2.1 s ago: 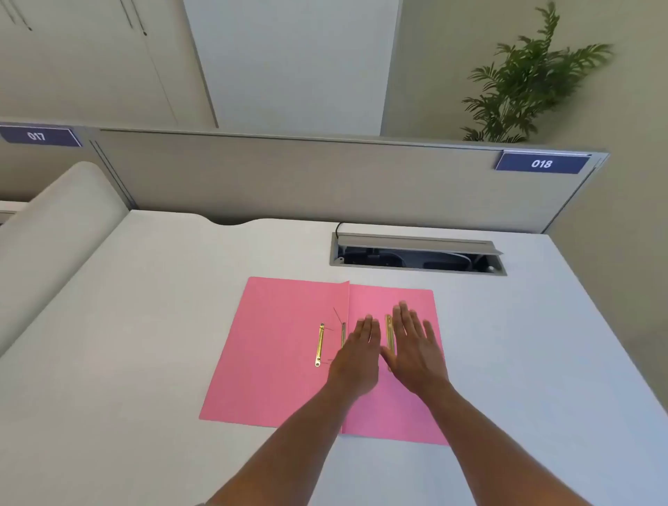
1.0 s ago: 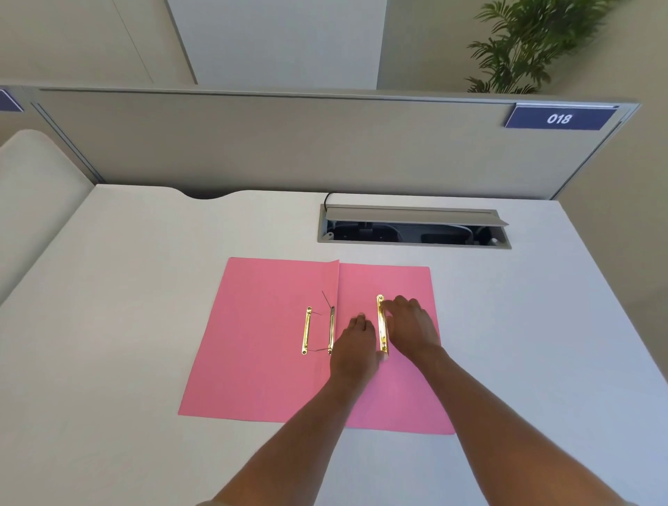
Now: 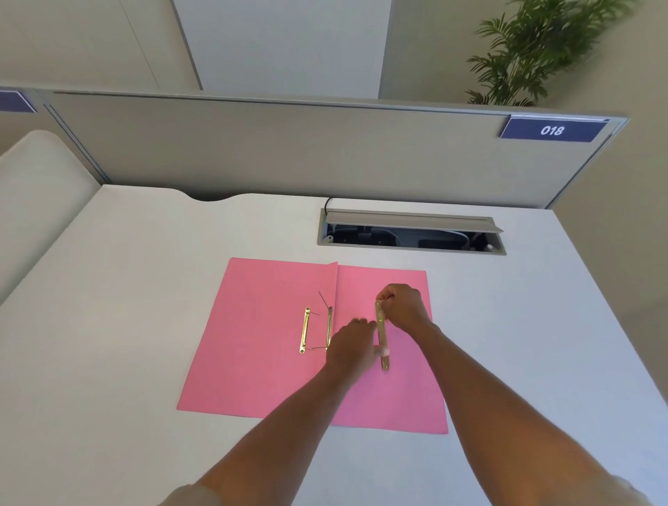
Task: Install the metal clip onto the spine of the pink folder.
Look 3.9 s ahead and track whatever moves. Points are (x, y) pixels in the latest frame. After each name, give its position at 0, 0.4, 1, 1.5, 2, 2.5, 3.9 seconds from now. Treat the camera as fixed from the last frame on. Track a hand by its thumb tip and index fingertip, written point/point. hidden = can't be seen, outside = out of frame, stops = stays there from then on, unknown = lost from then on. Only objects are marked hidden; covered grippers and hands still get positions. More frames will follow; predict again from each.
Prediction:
gold metal clip bar: (382, 334) (358, 323) (292, 318) (291, 319) (298, 318) (303, 318) (306, 320)
left hand: (387, 348)/(374, 333) (357, 311)/(359, 312) (295, 302)/(299, 304) (296, 310)/(301, 310) (304, 309)/(310, 309) (307, 311)/(312, 313) (312, 310)/(315, 313)
right hand: (392, 303)/(378, 304) (373, 292)/(362, 291) (333, 299)/(326, 297) (336, 305)/(327, 297) (323, 303)/(319, 303) (322, 304)/(319, 304) (326, 341)/(319, 344)

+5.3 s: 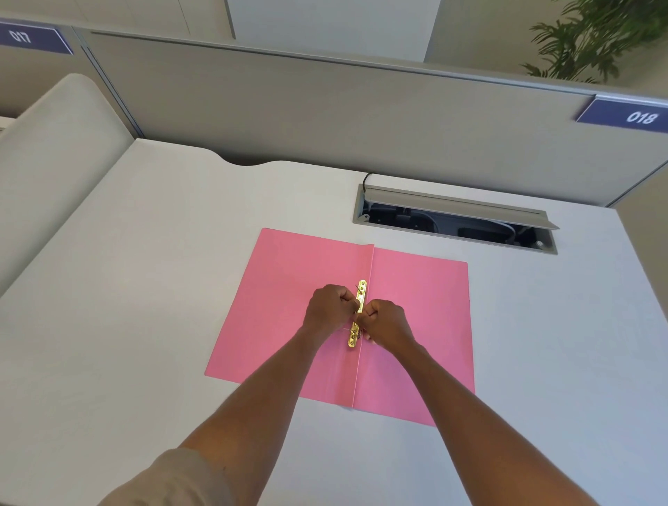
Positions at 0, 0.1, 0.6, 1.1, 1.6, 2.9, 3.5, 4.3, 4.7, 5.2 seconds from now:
left hand: (352, 304)/(356, 309) (353, 306)/(358, 309) (352, 313)/(361, 302) (358, 318)/(362, 301) (358, 318)/(365, 290) (356, 314)/(362, 292) (355, 315)/(363, 290) (355, 312)/(362, 291) (355, 315)/(363, 293) (349, 317)/(363, 297)
right hand: (361, 318)/(365, 325) (364, 318)/(366, 325) (360, 320)/(371, 327) (369, 290)/(364, 289) (375, 285)/(368, 286) (375, 282)/(367, 284) (378, 283)/(371, 287) (371, 281)/(373, 282) (379, 297)/(379, 293) (363, 338)/(363, 341)

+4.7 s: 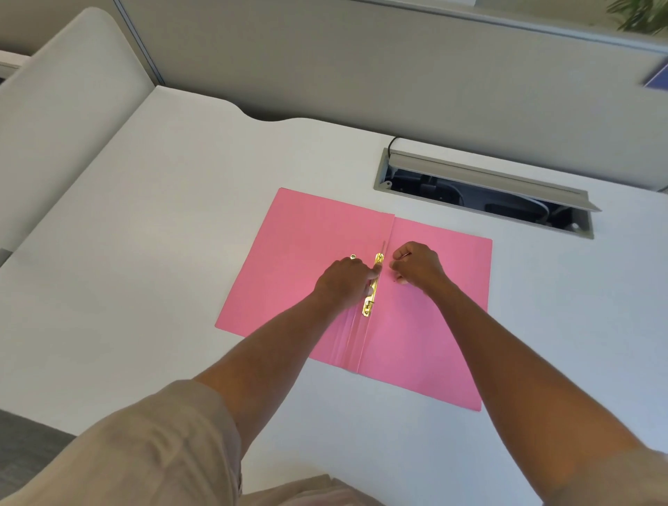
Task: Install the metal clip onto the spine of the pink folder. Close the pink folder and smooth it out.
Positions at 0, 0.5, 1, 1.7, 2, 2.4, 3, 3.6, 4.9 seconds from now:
left hand: (368, 284)/(378, 262) (361, 285)/(378, 267) (364, 293)/(378, 266) (365, 293)/(379, 266) (366, 292)/(379, 267) (367, 296)/(379, 267) (366, 297)/(376, 270) (348, 286)/(361, 271) (272, 242)/(250, 231)
right hand: (394, 268)/(395, 264) (374, 307)/(374, 310) (380, 324)/(367, 320) (372, 322)/(366, 322) (378, 328)/(373, 330) (386, 339)/(382, 338) (403, 336)/(396, 339) (410, 304)/(421, 288) (406, 295)/(432, 272)

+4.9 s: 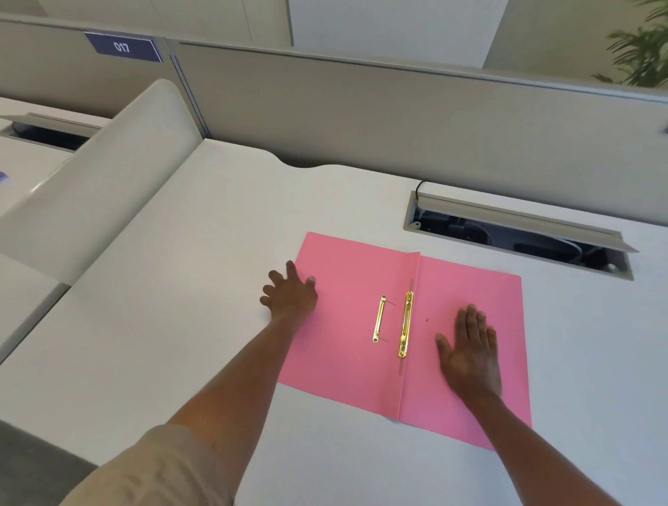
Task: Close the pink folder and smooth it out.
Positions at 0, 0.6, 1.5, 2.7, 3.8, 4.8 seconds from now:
pink folder: (405, 334) (403, 334) (481, 365) (491, 352) (470, 350) (464, 352)
left hand: (309, 279)/(288, 269) (288, 271)/(292, 265) (447, 278)/(463, 265) (552, 355)/(545, 350) (503, 377)/(498, 353) (418, 341)/(407, 305)
right hand: (443, 335)/(467, 311) (444, 335)/(468, 311) (445, 336)/(470, 312) (544, 362)/(561, 337) (551, 366)/(566, 339) (517, 375)/(524, 362)

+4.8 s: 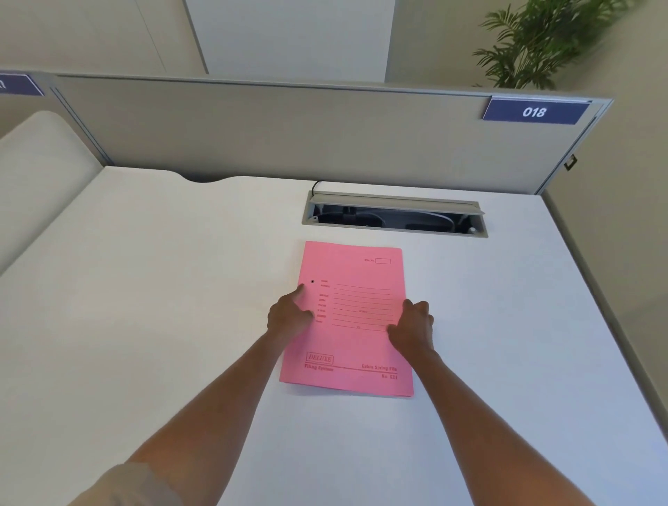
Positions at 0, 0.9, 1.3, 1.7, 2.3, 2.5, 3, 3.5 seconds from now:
pink folder: (350, 316) (273, 279) (251, 248) (252, 234) (254, 227) stops
left hand: (309, 314)/(300, 286) (223, 276)/(228, 249) (207, 244)/(206, 222) (211, 232)/(210, 212) (215, 224)/(215, 209) (214, 224)/(215, 212) (235, 214)/(237, 199) (251, 230)/(247, 211)
right hand: (396, 327)/(402, 316) (310, 290)/(327, 255) (291, 251)/(301, 226) (288, 235)/(295, 216) (286, 231)/(294, 219) (287, 232)/(293, 222) (273, 222)/(281, 211) (265, 233)/(279, 214)

